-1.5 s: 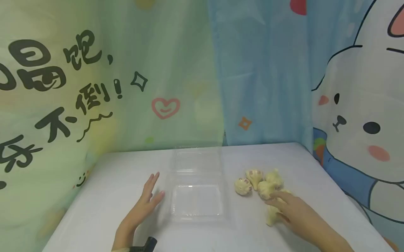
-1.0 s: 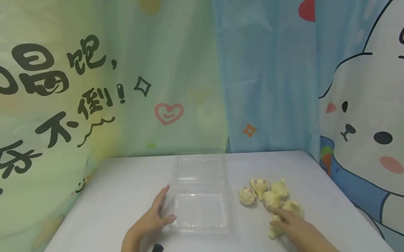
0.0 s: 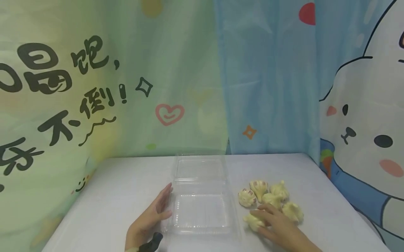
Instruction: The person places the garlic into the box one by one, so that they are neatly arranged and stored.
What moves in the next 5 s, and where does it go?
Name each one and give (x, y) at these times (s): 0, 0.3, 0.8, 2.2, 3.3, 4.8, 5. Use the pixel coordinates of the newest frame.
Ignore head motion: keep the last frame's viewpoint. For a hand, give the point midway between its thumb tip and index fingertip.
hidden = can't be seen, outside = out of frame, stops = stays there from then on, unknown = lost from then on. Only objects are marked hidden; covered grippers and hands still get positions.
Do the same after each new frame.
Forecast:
pale garlic bulb: (255, 221) (252, 219) (252, 219) (250, 217) (248, 215) (248, 207) (245, 204)
right hand: (256, 218) (252, 215) (251, 216) (254, 214) (252, 210) (253, 207) (249, 205)

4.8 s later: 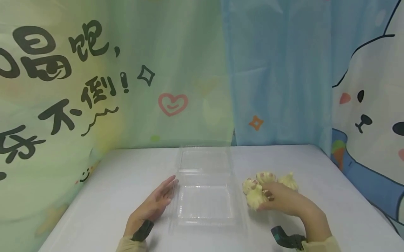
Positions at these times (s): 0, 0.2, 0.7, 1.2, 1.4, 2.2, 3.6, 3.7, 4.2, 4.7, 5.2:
pale garlic bulb: (256, 198) (252, 194) (236, 187) (220, 181) (217, 183) (210, 185) (195, 188) stops
right hand: (261, 197) (256, 195) (238, 185) (223, 179) (221, 181) (215, 183) (200, 185) stops

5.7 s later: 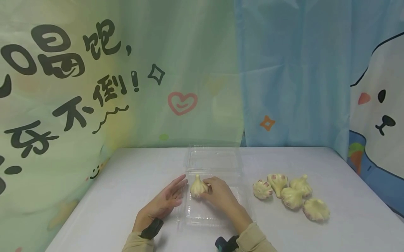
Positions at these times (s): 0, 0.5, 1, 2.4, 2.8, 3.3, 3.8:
right hand: (207, 186) (206, 187) (205, 188) (212, 178) (231, 168) (266, 162) (308, 167)

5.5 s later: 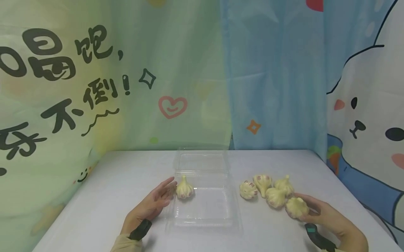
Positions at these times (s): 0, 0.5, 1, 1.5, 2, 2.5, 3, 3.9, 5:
pale garlic bulb: (297, 208) (297, 208) (296, 206) (296, 208) (296, 207) (300, 197) (294, 188) (272, 169) (248, 167)
right hand: (299, 201) (299, 202) (299, 201) (299, 201) (299, 201) (303, 192) (298, 183) (276, 164) (252, 163)

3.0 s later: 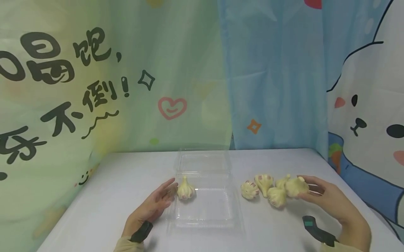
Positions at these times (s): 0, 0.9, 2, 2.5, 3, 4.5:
pale garlic bulb: (296, 187) (273, 168) (249, 167) (243, 168) (238, 170) (209, 185)
right hand: (299, 183) (277, 164) (252, 163) (246, 165) (241, 167) (213, 182)

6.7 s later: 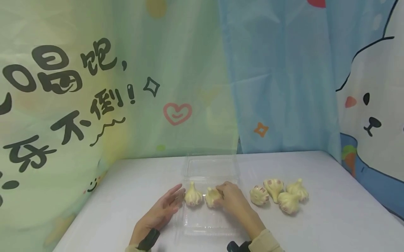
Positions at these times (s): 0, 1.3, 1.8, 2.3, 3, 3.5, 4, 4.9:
right hand: (220, 192) (220, 193) (220, 193) (219, 193) (219, 193) (219, 193) (220, 192) (259, 164)

